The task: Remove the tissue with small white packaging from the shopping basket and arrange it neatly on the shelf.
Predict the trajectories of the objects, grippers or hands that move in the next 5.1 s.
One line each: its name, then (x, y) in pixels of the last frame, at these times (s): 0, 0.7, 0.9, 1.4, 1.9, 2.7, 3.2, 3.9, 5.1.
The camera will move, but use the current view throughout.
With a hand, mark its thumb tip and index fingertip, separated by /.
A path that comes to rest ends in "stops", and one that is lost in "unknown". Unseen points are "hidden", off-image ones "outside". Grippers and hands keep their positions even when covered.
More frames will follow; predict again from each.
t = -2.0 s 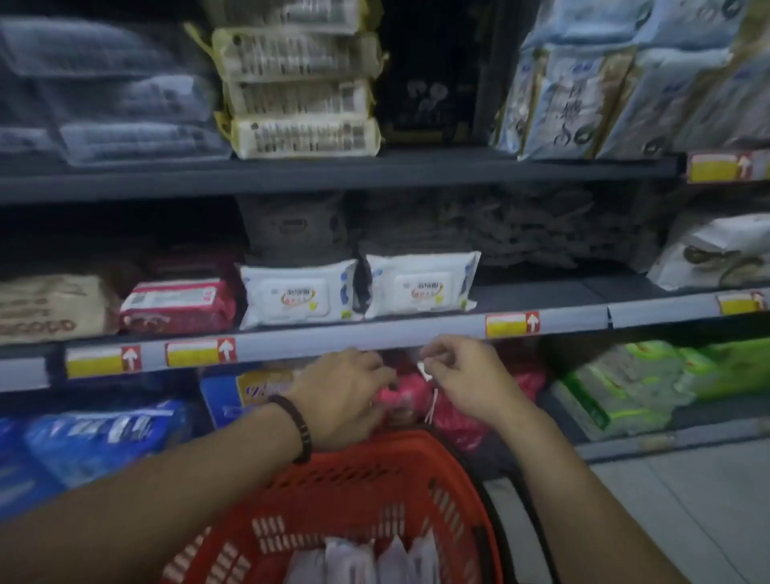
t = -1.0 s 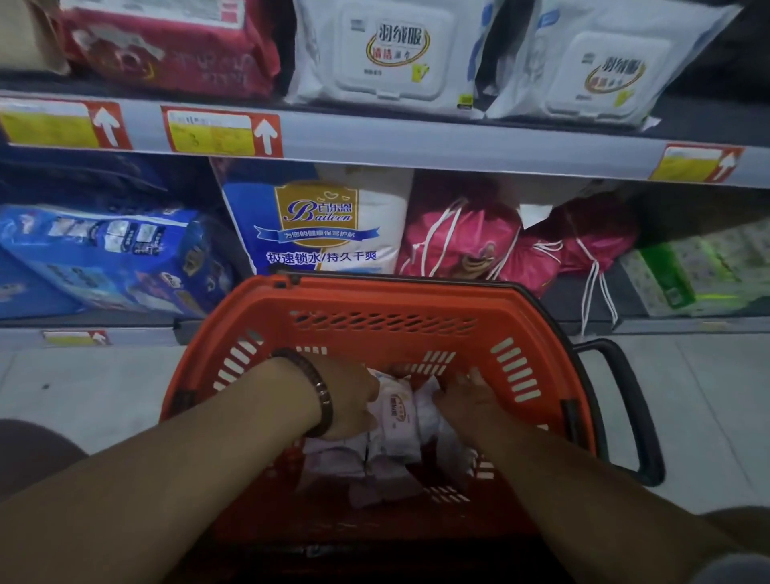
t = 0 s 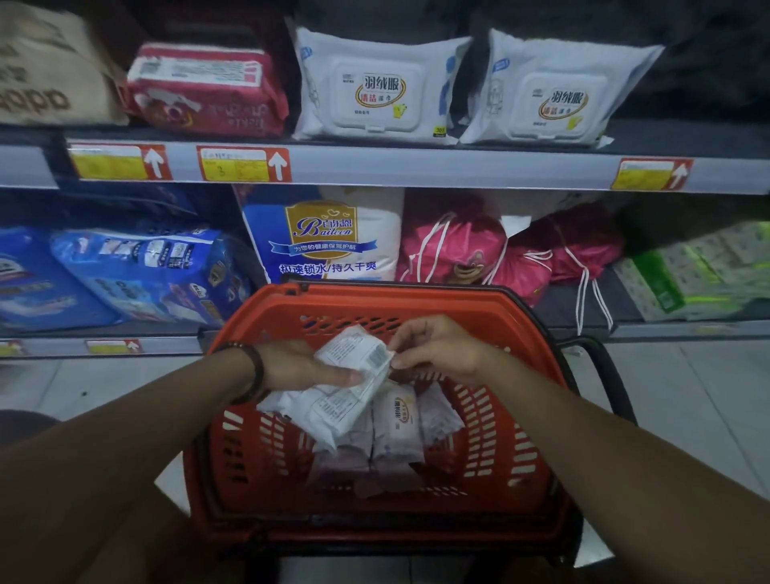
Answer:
small white tissue pack: (331, 388) (341, 359) (337, 354) (353, 325) (377, 256) (489, 231) (500, 228) (726, 112) hidden
small white tissue pack: (397, 424) (385, 411) (397, 407) (471, 336) (457, 284) (424, 214) (422, 210) (654, 143) outside
left hand: (364, 382)/(334, 388) (331, 363)/(324, 330) (323, 358)/(320, 332) (382, 316)/(371, 308) (420, 299)/(411, 264) (447, 243)/(404, 187) (413, 238)/(398, 178) (581, 188)/(611, 127) (754, 93)/outside
right hand: (395, 370)/(391, 357) (372, 403)/(394, 402) (393, 393)/(404, 401) (473, 364)/(472, 339) (428, 335)/(529, 242) (482, 242)/(501, 256) (478, 246)/(514, 245) (717, 107)/outside (762, 130)/outside

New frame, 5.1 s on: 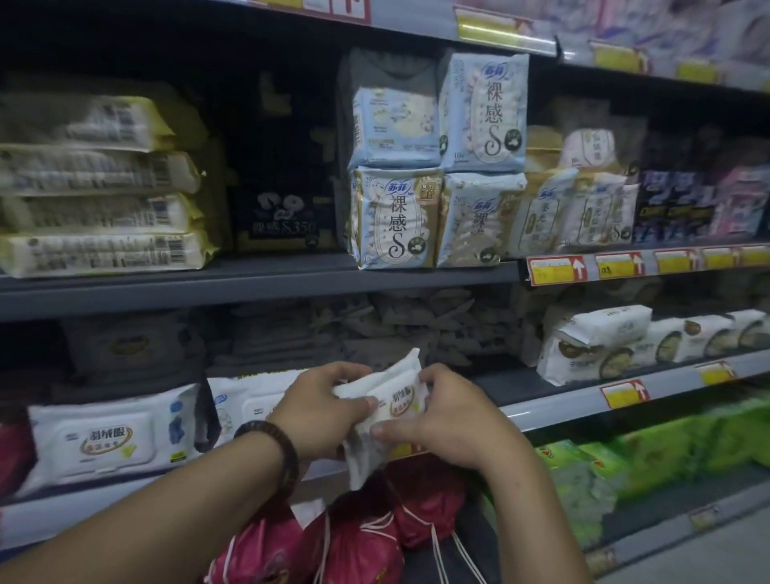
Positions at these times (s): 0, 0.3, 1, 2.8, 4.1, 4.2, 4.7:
small white tissue pack: (385, 412) (403, 383) (393, 372) hidden (392, 377) stops
left hand: (373, 403)/(376, 377) (377, 376)/(386, 347) (354, 474)/(356, 472) outside outside outside outside
right hand: (370, 437)/(410, 394) (381, 389)/(439, 362) (373, 380)/(427, 362) outside (195, 559)/(161, 535) (219, 531)/(177, 511) (151, 574)/(146, 539)

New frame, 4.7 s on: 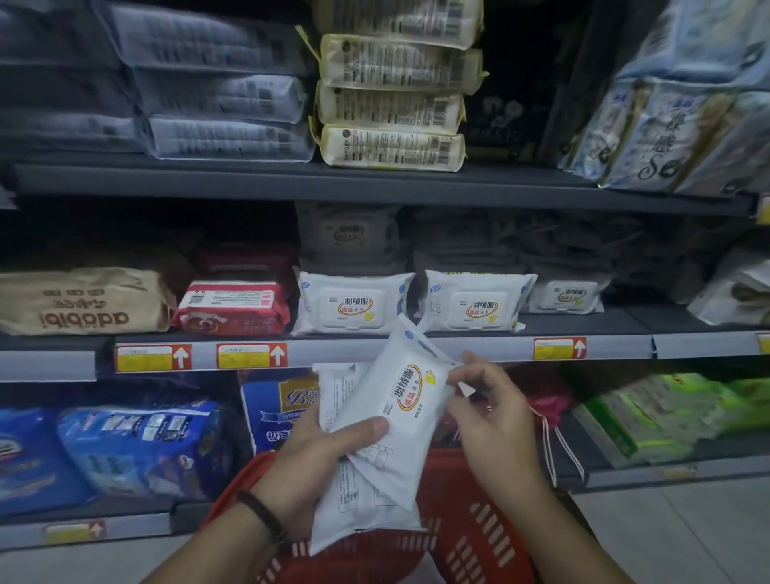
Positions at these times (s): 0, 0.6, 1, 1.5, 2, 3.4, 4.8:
small white tissue pack: (355, 476) (418, 405) (438, 372) (430, 385) (605, 325) hidden hidden
small white tissue pack: (395, 409) (365, 426) (363, 416) (367, 385) (456, 364) (609, 308) (540, 297)
left hand: (398, 438)/(383, 401) (375, 399)/(368, 367) (364, 430)/(364, 377) (366, 417)/(361, 361) (489, 373)/(488, 336) (666, 301)/(672, 280) (565, 343)/(578, 322)
right hand: (445, 398)/(447, 375) (422, 417)/(436, 379) (444, 394)/(423, 387) (421, 409)/(453, 366) (587, 332)/(631, 323) (647, 327)/(681, 288) (657, 316)/(669, 307)

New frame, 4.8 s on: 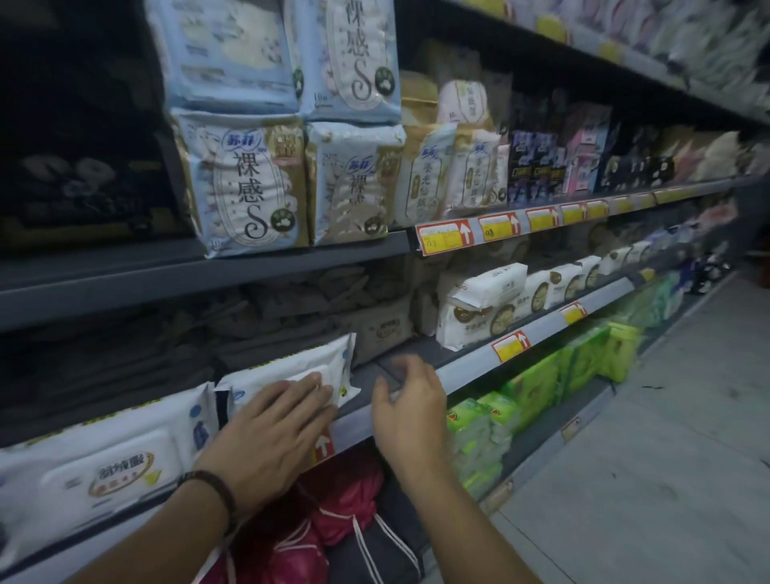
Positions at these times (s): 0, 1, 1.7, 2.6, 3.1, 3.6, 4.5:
left hand: (299, 450)/(317, 410) outside outside outside outside outside outside
right hand: (382, 379)/(393, 362) outside outside outside outside outside outside

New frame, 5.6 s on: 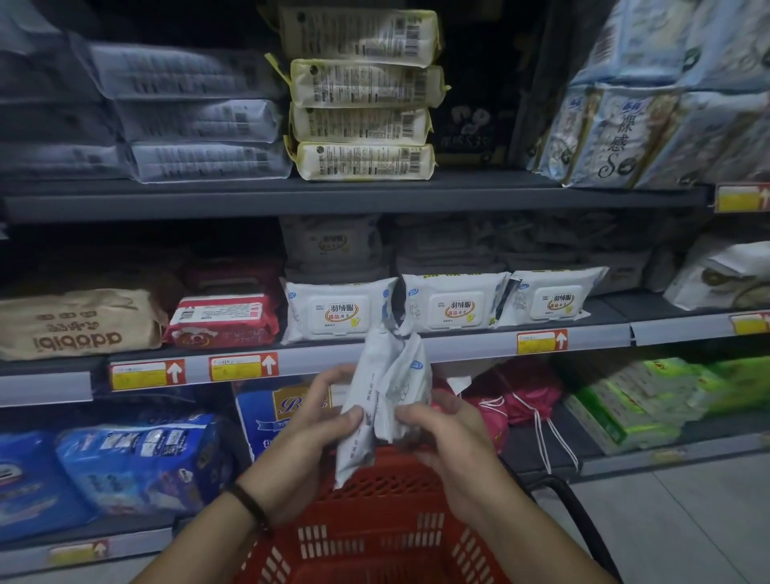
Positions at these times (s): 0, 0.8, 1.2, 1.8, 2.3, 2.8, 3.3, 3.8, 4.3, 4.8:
small white tissue pack: (365, 403) (348, 407) (370, 394) (519, 356) (578, 349) (594, 344) (610, 332) (668, 285) (666, 282) (655, 282)
small white tissue pack: (405, 388) (430, 398) (452, 393) (631, 364) (657, 286) (643, 281) (648, 279) hidden hidden hidden
left hand: (372, 413)/(368, 377) (352, 418)/(338, 369) (368, 415)/(367, 374) (531, 362)/(520, 336) (568, 353)/(590, 331) (584, 351)/(607, 329) (602, 339)/(630, 323) (658, 287)/(673, 259) (648, 320)/(653, 294) (631, 335)/(662, 289)
right hand: (393, 422)/(405, 399) (411, 419)/(465, 354) (435, 419)/(489, 340) (604, 375)/(686, 335) (623, 291)/(698, 277) (612, 287)/(665, 275) (658, 297)/(650, 294) (654, 312)/(681, 273) (638, 289)/(679, 284) (656, 310)/(669, 285)

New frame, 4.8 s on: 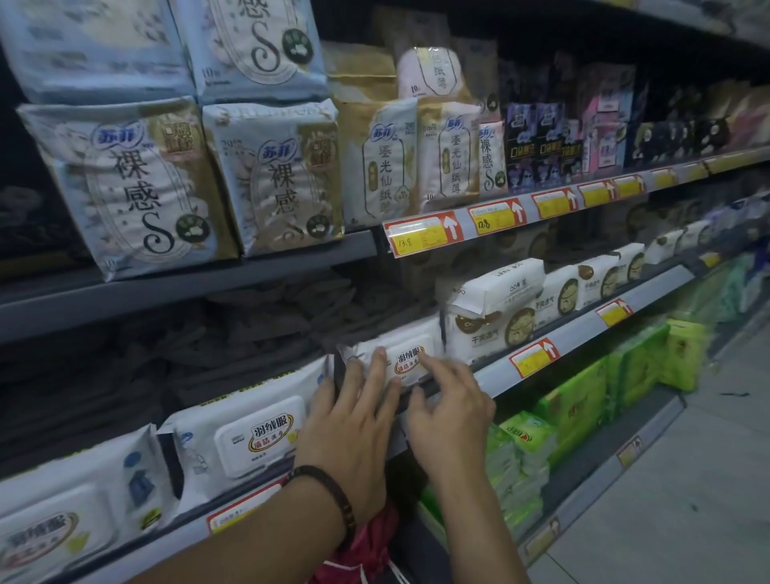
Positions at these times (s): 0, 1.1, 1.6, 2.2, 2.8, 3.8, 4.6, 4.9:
small white tissue pack: (250, 434) (257, 413) (261, 411) (271, 420) stops
left hand: (386, 446)/(400, 366) (282, 575)/(278, 452) (276, 546)/(284, 423) outside outside/(36, 540) outside outside outside
right hand: (415, 390)/(419, 352) (292, 443)/(283, 400) (288, 454)/(292, 396) outside/(103, 572) outside/(99, 534) outside outside outside

